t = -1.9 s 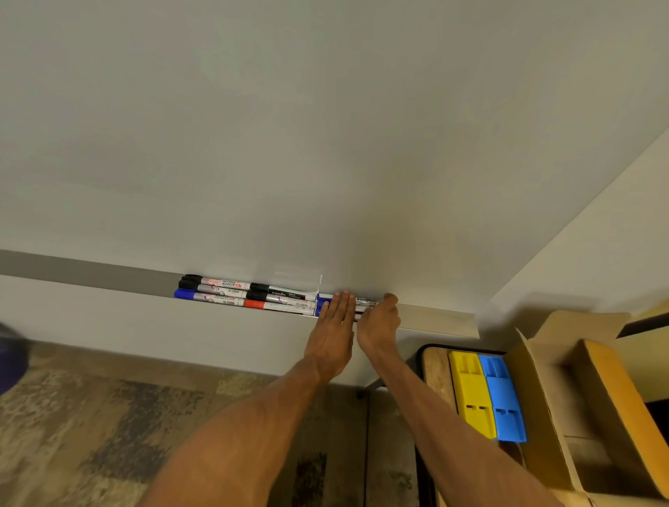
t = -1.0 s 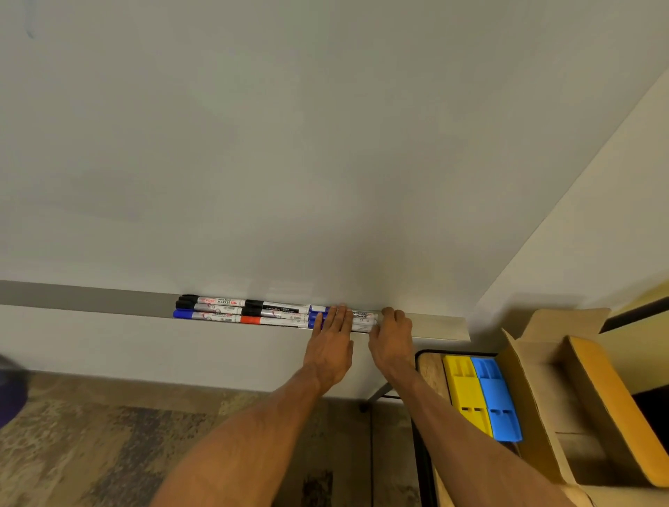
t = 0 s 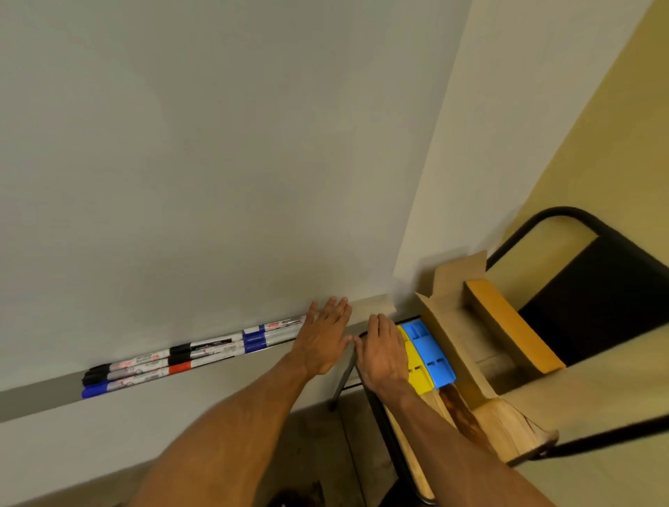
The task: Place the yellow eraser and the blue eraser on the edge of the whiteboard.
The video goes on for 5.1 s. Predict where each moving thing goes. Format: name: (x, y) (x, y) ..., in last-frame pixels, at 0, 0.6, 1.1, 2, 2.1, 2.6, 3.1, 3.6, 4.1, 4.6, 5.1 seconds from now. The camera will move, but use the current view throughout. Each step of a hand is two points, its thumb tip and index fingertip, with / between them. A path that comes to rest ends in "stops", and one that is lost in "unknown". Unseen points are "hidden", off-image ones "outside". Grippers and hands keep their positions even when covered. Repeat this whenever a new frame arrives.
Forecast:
yellow eraser: (415, 364) (415, 364) (410, 362) (399, 369) (399, 364) (390, 340) (368, 326) (350, 308) (344, 310) (340, 311) (335, 312)
left hand: (355, 332)/(351, 299) (389, 355)/(403, 324) (390, 369)/(406, 335) (379, 367)/(397, 334) (380, 367)/(396, 332) (377, 354)/(376, 312) (359, 345)/(352, 308) (332, 326)/(334, 289) (332, 329)/(329, 294) (339, 331)/(333, 295) (339, 334)/(331, 297)
right hand: (356, 333)/(375, 314) (387, 369)/(422, 348) (390, 381)/(421, 363) (388, 399)/(419, 355) (393, 396)/(421, 350) (399, 370)/(408, 321) (381, 338)/(385, 299) (374, 327)/(364, 286) (374, 326)/(361, 283) (365, 328)/(362, 290) (361, 333)/(360, 293)

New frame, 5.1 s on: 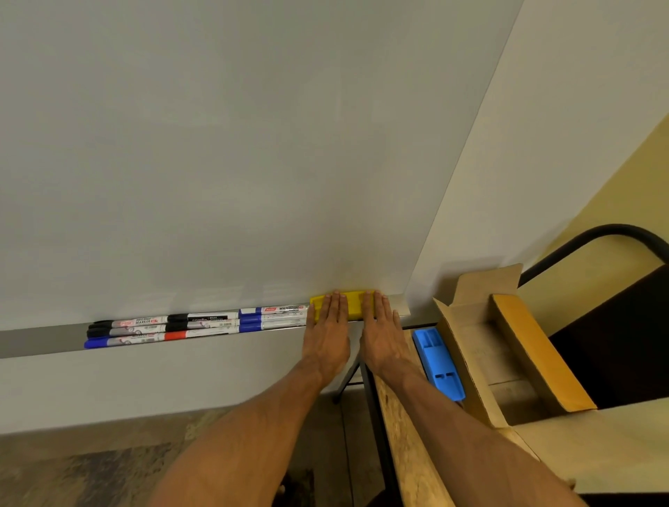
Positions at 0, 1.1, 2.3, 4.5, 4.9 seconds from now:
blue eraser: (438, 363) (437, 360) (424, 374) (90, 330) (31, 335)
left hand: (344, 329)/(342, 289) (408, 369)/(431, 338) (408, 364)/(434, 344) (25, 341)/(31, 303) outside
right hand: (368, 331)/(373, 289) (413, 387)/(452, 365) (413, 407)/(452, 372) (89, 364)/(87, 306) (31, 365)/(27, 310)

